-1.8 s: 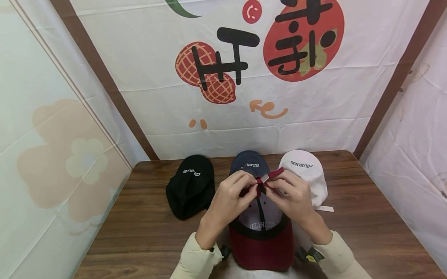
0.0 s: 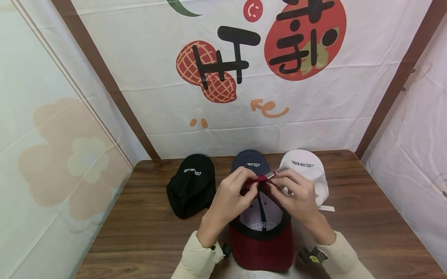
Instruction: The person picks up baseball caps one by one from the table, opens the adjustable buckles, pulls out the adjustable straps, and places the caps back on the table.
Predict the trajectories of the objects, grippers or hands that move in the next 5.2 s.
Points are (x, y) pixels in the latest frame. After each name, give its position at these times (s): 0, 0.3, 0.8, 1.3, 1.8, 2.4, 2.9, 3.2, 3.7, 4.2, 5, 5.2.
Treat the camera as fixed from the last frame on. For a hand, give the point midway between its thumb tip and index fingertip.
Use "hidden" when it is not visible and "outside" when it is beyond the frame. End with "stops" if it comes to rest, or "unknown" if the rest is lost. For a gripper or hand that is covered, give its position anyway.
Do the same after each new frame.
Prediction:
burgundy baseball cap: (261, 224) (261, 224) (262, 225) (262, 225) (262, 226) (263, 227) (262, 227) (262, 227) (262, 227) (261, 227) (253, 220) (248, 216)
left hand: (247, 182) (254, 182) (255, 182) (254, 182) (249, 180) (246, 178) (247, 182) (248, 185) (253, 187) (250, 186) (234, 174) (228, 171)
right hand: (261, 182) (260, 182) (262, 185) (263, 184) (267, 183) (268, 182) (267, 181) (266, 180) (265, 182) (264, 184) (256, 188) (253, 188)

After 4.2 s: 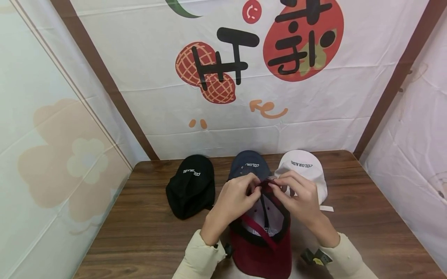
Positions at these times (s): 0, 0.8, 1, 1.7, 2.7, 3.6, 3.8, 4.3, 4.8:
burgundy baseball cap: (261, 227) (252, 220) (247, 216) (237, 205) (236, 202) (245, 186) (248, 182) (260, 173) (270, 166)
left hand: (249, 186) (233, 174) (227, 171) (213, 166) (213, 166) (216, 166) (219, 167) (234, 168) (249, 167)
right hand: (263, 184) (255, 188) (252, 188) (253, 200) (256, 202) (270, 188) (273, 185) (287, 176) (296, 167)

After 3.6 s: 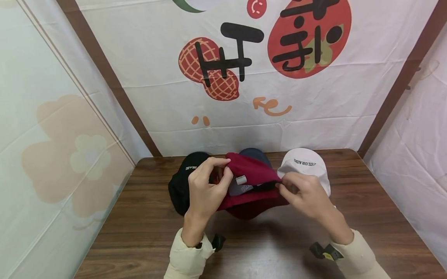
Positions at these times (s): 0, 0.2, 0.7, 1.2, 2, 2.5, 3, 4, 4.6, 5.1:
burgundy baseball cap: (248, 184) (251, 180) (264, 172) (275, 164) (287, 159) (291, 158) (297, 154) (298, 167) (298, 173) (298, 174)
left hand: (219, 164) (222, 165) (237, 166) (253, 165) (273, 166) (282, 167) (292, 164) (293, 179) (294, 191) (293, 192)
right hand: (273, 186) (276, 183) (290, 174) (300, 166) (313, 159) (317, 154) (320, 151) (316, 162) (317, 167) (317, 168)

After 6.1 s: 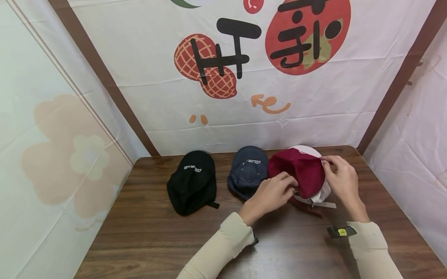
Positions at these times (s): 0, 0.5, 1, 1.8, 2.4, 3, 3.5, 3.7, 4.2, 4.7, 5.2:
left hand: (285, 187) (278, 181) (261, 178) (225, 177) (207, 178) (193, 178) (185, 180) (181, 181) (179, 182) stops
right hand: (313, 159) (303, 159) (282, 164) (255, 172) (240, 178) (232, 182) (223, 183) (219, 185) (211, 187) (204, 188) (199, 187)

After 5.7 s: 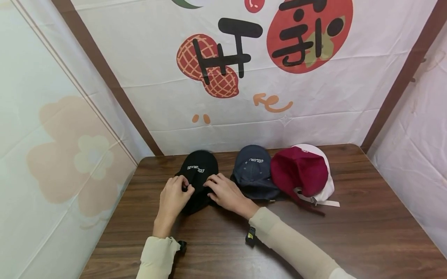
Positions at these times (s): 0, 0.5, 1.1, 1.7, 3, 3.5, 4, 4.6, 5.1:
black baseball cap: (196, 183) (199, 186) (201, 187) (204, 188) (211, 194) (218, 197) (228, 197) (240, 198) (241, 194)
left hand: (180, 187) (185, 188) (188, 182) (188, 183) (190, 173) (197, 172) (209, 170) (223, 169) (227, 165)
right hand: (197, 189) (198, 189) (202, 182) (205, 176) (211, 170) (218, 171) (229, 173) (245, 175) (252, 191)

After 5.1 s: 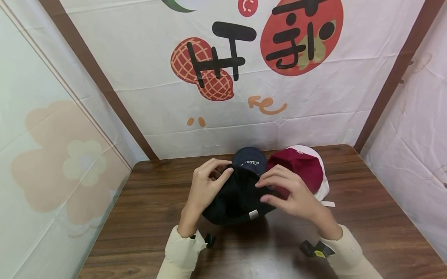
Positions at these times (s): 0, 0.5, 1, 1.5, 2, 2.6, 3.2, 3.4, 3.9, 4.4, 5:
black baseball cap: (237, 196) (239, 197) (243, 199) (247, 196) (250, 197) (252, 198) (254, 207) (258, 213) (262, 217) (264, 219) (265, 223)
left hand: (223, 168) (223, 166) (227, 166) (223, 163) (235, 169) (256, 182) (257, 182) (256, 181) (251, 178) stops
right hand: (249, 193) (247, 208) (253, 197) (258, 185) (259, 182) (260, 179) (258, 180) stops

